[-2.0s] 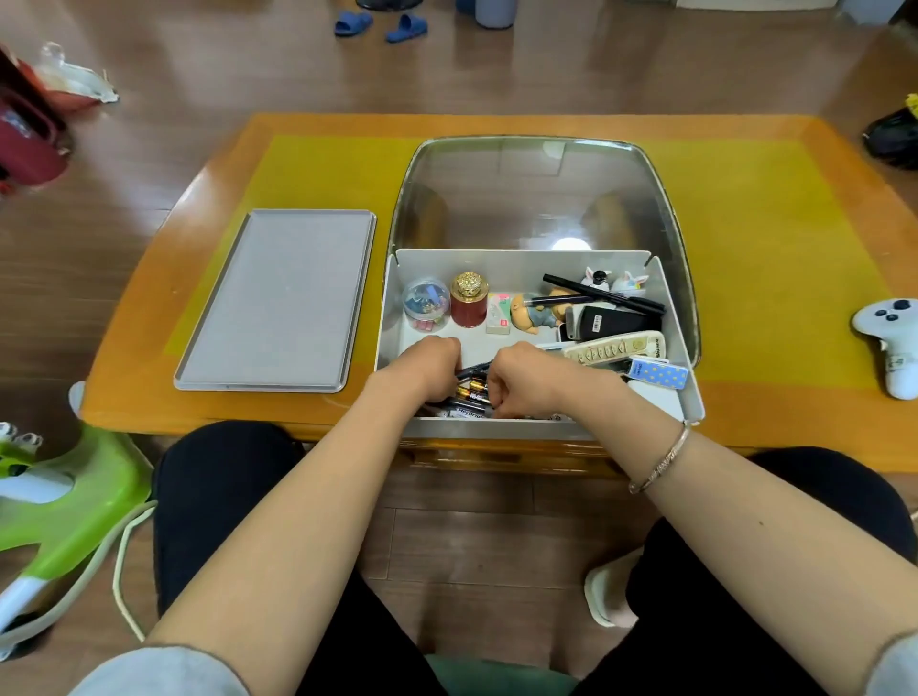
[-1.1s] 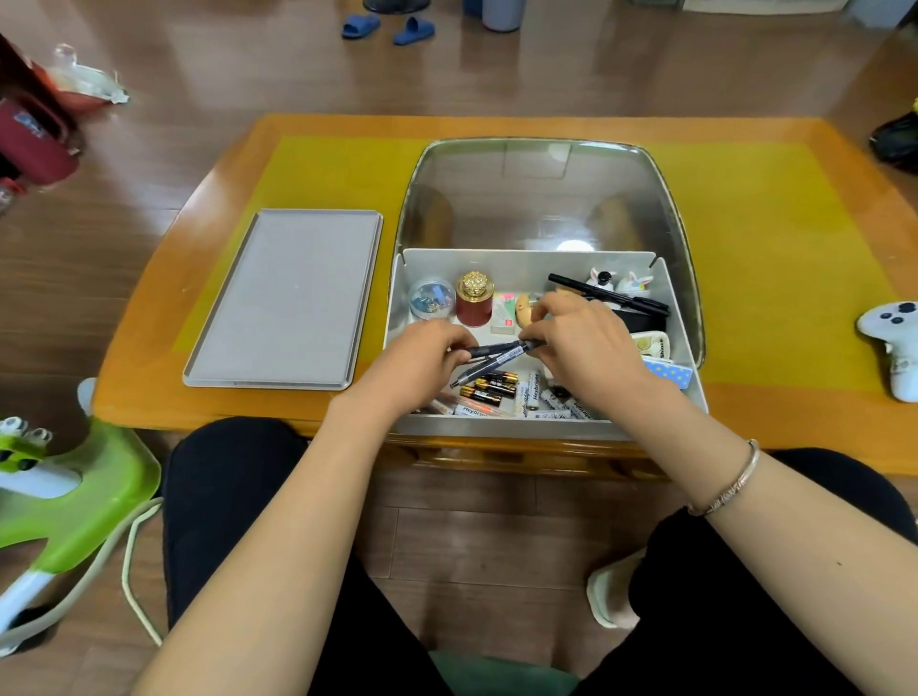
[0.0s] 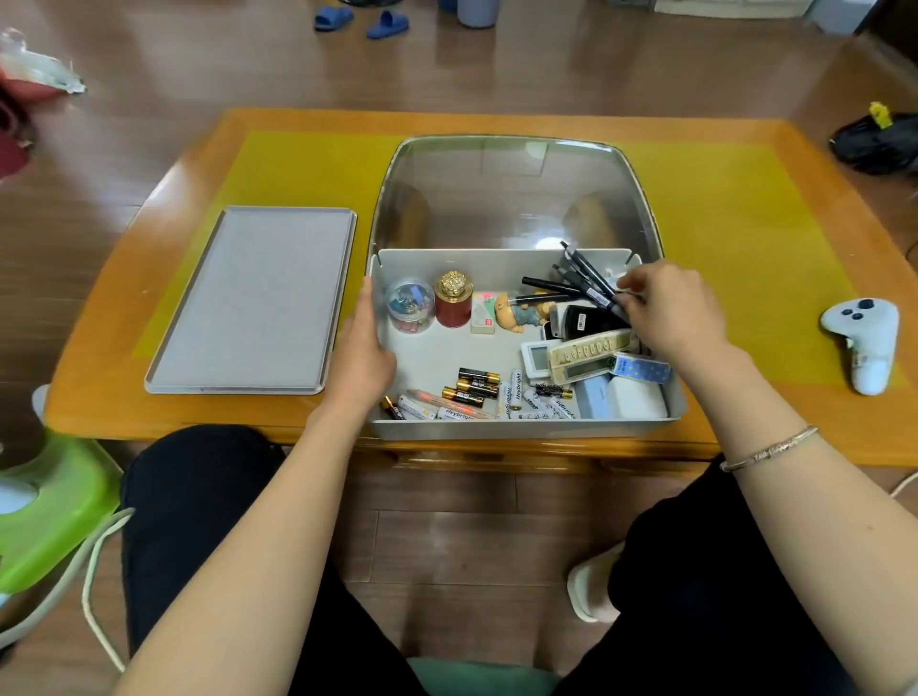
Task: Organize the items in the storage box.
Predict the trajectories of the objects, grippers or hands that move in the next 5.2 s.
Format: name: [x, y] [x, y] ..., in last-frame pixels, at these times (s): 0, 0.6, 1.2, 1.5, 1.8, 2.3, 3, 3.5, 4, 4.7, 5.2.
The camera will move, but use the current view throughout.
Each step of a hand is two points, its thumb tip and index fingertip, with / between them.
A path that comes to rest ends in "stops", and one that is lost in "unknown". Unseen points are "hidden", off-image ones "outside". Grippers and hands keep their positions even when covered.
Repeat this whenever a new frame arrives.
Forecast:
grey storage box: [519, 340] [542, 337] [543, 336] [541, 336] [535, 338] [534, 338] [543, 339] stops
red and pink pens: [445, 405] [459, 407] [456, 388] [533, 273] [635, 252] [643, 268] [656, 285] stops
black and gold battery: hidden hidden hidden hidden hidden hidden hidden hidden [457, 379] [491, 342] hidden
left hand: [391, 339]/[367, 268] [413, 345]/[383, 278] [405, 343]/[385, 279] [399, 328]/[382, 281] [404, 330]/[383, 281] [399, 338]/[381, 281] [403, 342]/[382, 288] [397, 324]/[384, 286] [403, 332]/[388, 293] stops
right hand: [623, 294]/[622, 283] [499, 409]/[504, 401] [481, 391]/[487, 390] [541, 300]/[555, 317] [643, 281]/[653, 281] [644, 282]/[655, 277] [483, 380]/[481, 354] [426, 420]/[427, 382] [462, 362]/[479, 338] [502, 346]/[516, 345] [459, 387]/[462, 379]

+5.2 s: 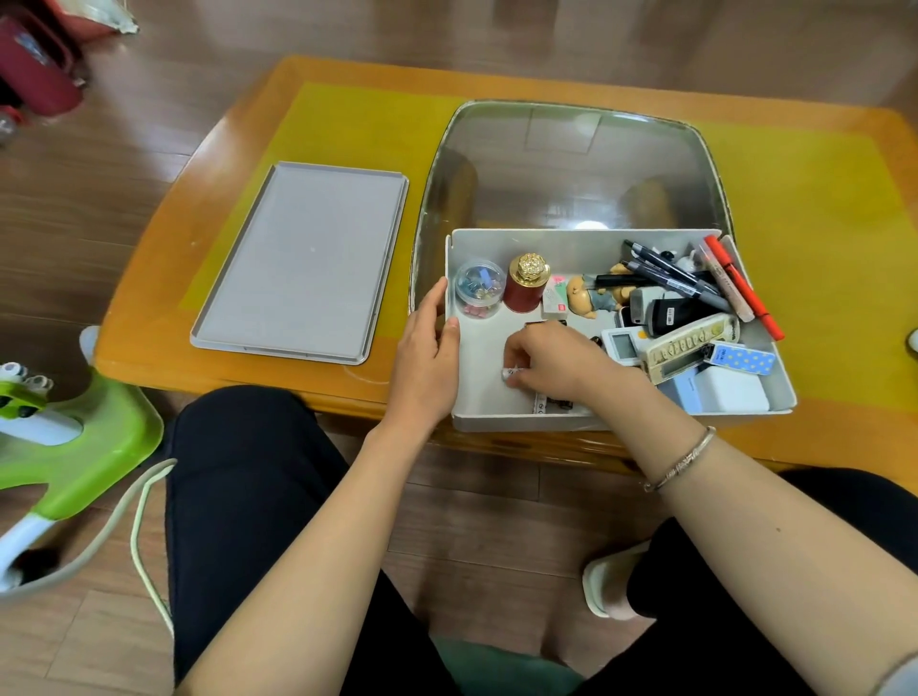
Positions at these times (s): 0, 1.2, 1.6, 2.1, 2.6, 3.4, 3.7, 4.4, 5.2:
white battery: [512, 375] [462, 394] stops
white battery: [541, 403] [541, 403] [541, 403] [541, 403] [538, 382] [515, 369] [477, 349] [461, 352] [463, 359]
right hand: [505, 373]/[508, 365] [484, 404]/[461, 375] [478, 407]/[462, 370] [526, 370]/[558, 375] [517, 400]/[546, 364] [512, 363]/[509, 351] [471, 339]/[474, 327] [470, 370]/[464, 331] [465, 396]/[461, 337]

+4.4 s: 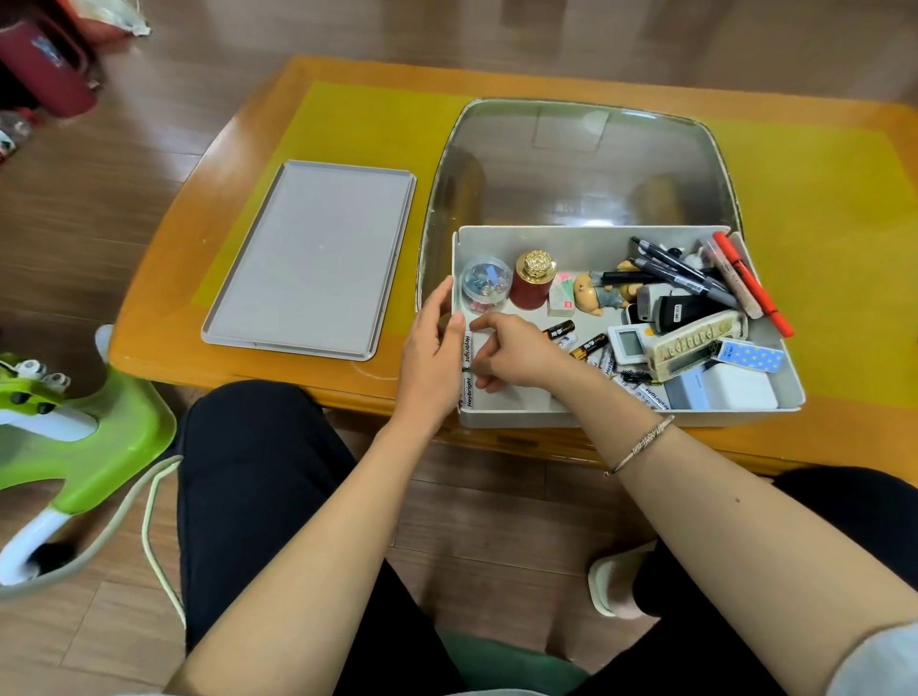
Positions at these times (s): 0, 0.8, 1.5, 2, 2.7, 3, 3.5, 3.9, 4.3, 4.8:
white battery: [468, 349] [469, 356] [467, 359] [468, 358] [468, 358] [468, 358] [468, 358] [468, 358] [469, 360] [484, 368]
white battery: [563, 344] [563, 344] [563, 344] [557, 349] [550, 354] [532, 333] [496, 383] [480, 365] [478, 369] [498, 371]
right hand: [476, 366]/[470, 328] [471, 393]/[468, 334] [467, 391]/[463, 330] [471, 371]/[478, 316] [553, 352]/[543, 338] [530, 336]/[537, 324] [484, 371]/[494, 365] [475, 352]/[484, 355] [467, 343]/[465, 329] [488, 363]/[490, 347]

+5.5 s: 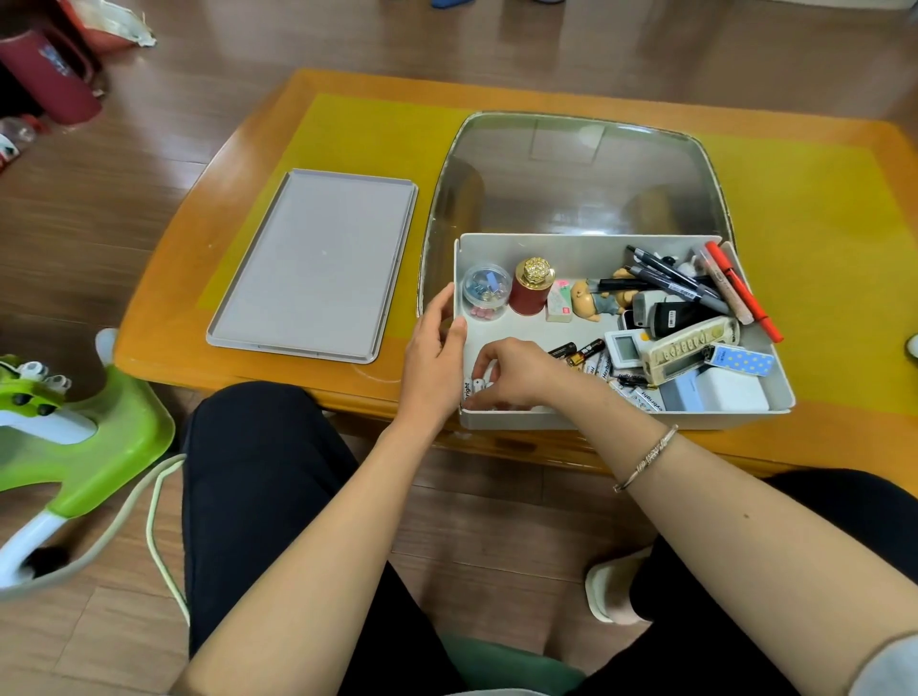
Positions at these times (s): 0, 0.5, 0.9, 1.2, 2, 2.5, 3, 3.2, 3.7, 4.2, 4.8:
black and gold battery: [561, 350] [561, 350] [561, 350] [561, 350] [542, 348] [474, 362] stops
right hand: [459, 404]/[474, 378] [481, 407]/[482, 379] [473, 403]/[463, 359] [474, 405]/[472, 363] [538, 348]/[540, 340] [467, 340]/[475, 337] [475, 359]/[466, 339] [482, 362]/[471, 337] [494, 403]/[489, 381] [502, 404]/[490, 378] [531, 389]/[567, 368]

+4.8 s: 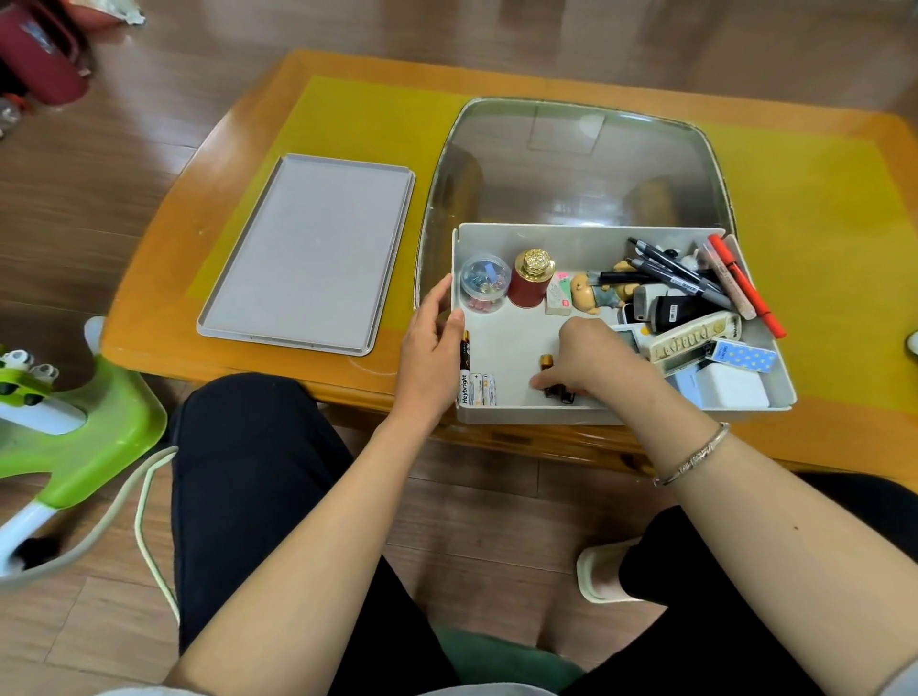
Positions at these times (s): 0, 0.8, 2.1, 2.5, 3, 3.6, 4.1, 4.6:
black and gold battery: [548, 375] [474, 351] stops
black and gold battery: [565, 395] [565, 395] [565, 395] [562, 381] [545, 379] [498, 353] [487, 353] [487, 354]
right hand: [528, 382]/[566, 362] [475, 347]/[480, 323] [556, 340]/[542, 333] [566, 371]/[552, 373] [538, 391]/[542, 376] [488, 336]/[493, 335] [495, 352]/[481, 330] [581, 356]/[557, 340]

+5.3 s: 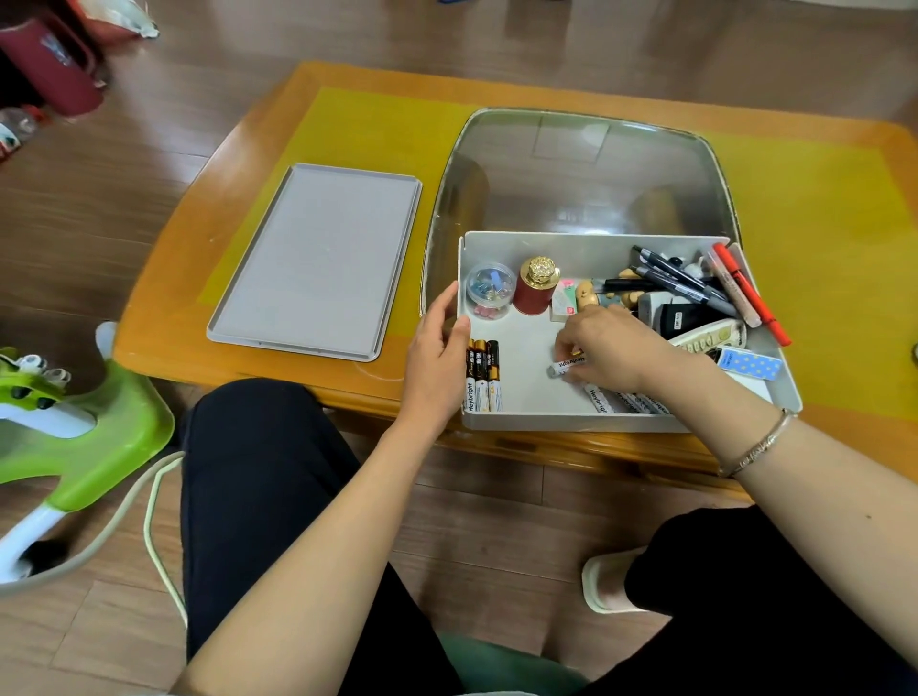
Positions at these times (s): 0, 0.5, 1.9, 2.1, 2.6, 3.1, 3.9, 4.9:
white battery: [565, 367] [556, 373] [508, 396] stops
white battery: [598, 399] [598, 399] [598, 399] [598, 399] [591, 404] [571, 405] [529, 392] [520, 395]
right hand: [562, 367]/[560, 354] [545, 385]/[547, 365] [540, 393]/[546, 371] [571, 389]/[581, 368] [592, 391]/[591, 378] [568, 405]/[583, 405] [526, 399]/[526, 378] [553, 399]/[569, 376]

